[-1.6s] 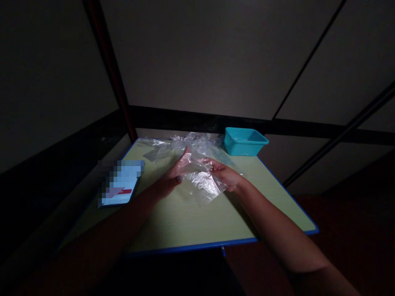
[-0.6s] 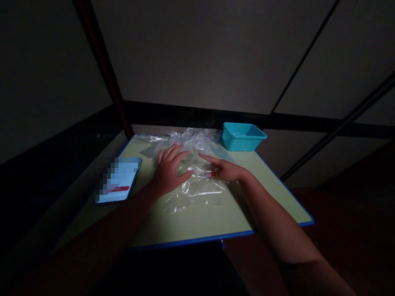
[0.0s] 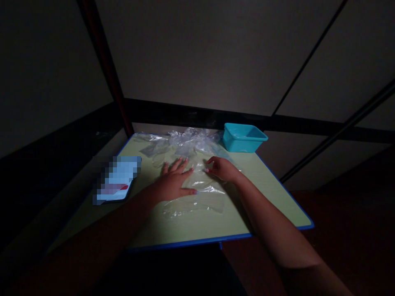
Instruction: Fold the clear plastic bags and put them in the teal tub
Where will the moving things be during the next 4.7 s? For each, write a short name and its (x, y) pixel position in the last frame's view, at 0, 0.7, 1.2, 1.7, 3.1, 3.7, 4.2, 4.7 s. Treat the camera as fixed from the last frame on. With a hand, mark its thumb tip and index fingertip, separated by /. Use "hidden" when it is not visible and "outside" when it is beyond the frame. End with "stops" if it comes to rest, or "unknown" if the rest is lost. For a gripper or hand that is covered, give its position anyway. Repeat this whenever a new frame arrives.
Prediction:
left hand: (195, 193)/(195, 171) (186, 174)/(190, 165) (186, 175)/(184, 173) (188, 177)/(186, 172) (180, 167)/(188, 153) (185, 173)/(190, 163) (185, 167)/(185, 167) (192, 178)/(192, 163)
right hand: (205, 171)/(207, 166) (205, 174)/(194, 174) (209, 176)/(191, 173) (210, 175)/(195, 165) (207, 177)/(191, 164) (206, 178)/(189, 167) (200, 176)/(198, 172) (202, 167)/(200, 169)

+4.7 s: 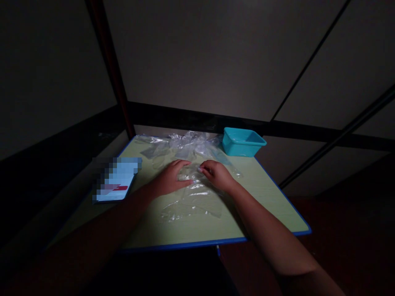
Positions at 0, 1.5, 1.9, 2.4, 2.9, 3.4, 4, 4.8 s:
left hand: (191, 180)/(192, 165) (184, 169)/(181, 174) (182, 171)/(178, 172) (185, 174)/(184, 162) (191, 183)/(189, 160) (166, 149)/(188, 148) (152, 143)/(180, 146) (154, 142)/(166, 160)
right hand: (201, 170)/(199, 172) (201, 170)/(194, 166) (197, 177)/(192, 161) (194, 189)/(188, 174) unknown

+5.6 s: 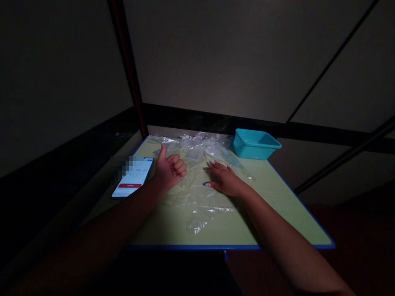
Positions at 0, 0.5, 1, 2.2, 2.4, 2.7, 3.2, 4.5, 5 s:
left hand: (164, 146)/(169, 165) (211, 203)/(215, 170) (207, 198)/(209, 171) (204, 191)/(206, 173) (205, 191)/(207, 173) (207, 196)/(209, 177) (209, 213)/(218, 186) (208, 205)/(215, 182) (203, 199)/(200, 171)

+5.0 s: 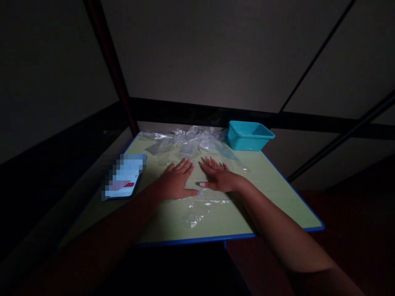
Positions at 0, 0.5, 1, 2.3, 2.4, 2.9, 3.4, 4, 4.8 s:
left hand: (198, 193)/(195, 165) (199, 199)/(194, 164) (197, 190)/(192, 164) (194, 182)/(191, 163) stops
right hand: (201, 186)/(200, 163) (206, 207)/(196, 169) stops

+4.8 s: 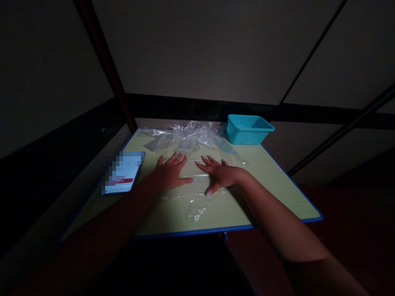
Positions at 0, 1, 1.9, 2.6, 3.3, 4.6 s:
left hand: (193, 180)/(188, 156) (160, 134)/(165, 150) (157, 137)/(169, 147) (160, 138)/(167, 150) (160, 138)/(166, 150) (152, 136)/(162, 154)
right hand: (207, 197)/(197, 163) (217, 140)/(225, 149) (222, 138)/(224, 152) (217, 141)/(217, 153) (213, 145)/(214, 154) (210, 146)/(213, 155)

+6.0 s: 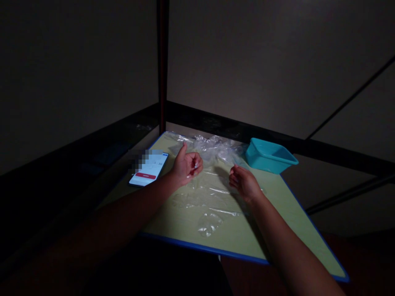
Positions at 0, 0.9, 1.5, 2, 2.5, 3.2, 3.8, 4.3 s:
clear plastic bag: (208, 195) (208, 196) (208, 196) (209, 192) (209, 190) (215, 187) stops
left hand: (186, 142)/(196, 162) (206, 202)/(208, 172) (206, 183)/(204, 165) (201, 166)/(197, 155) (201, 162)/(199, 150) (214, 183)/(207, 184) (212, 188)/(207, 185) (214, 189)/(209, 180)
right hand: (233, 165)/(232, 175) (212, 205)/(212, 174) (213, 186)/(213, 171) (220, 195)/(212, 176) (228, 249)/(211, 236) (227, 210)/(210, 197) (221, 201)/(215, 188) (222, 203)/(220, 204)

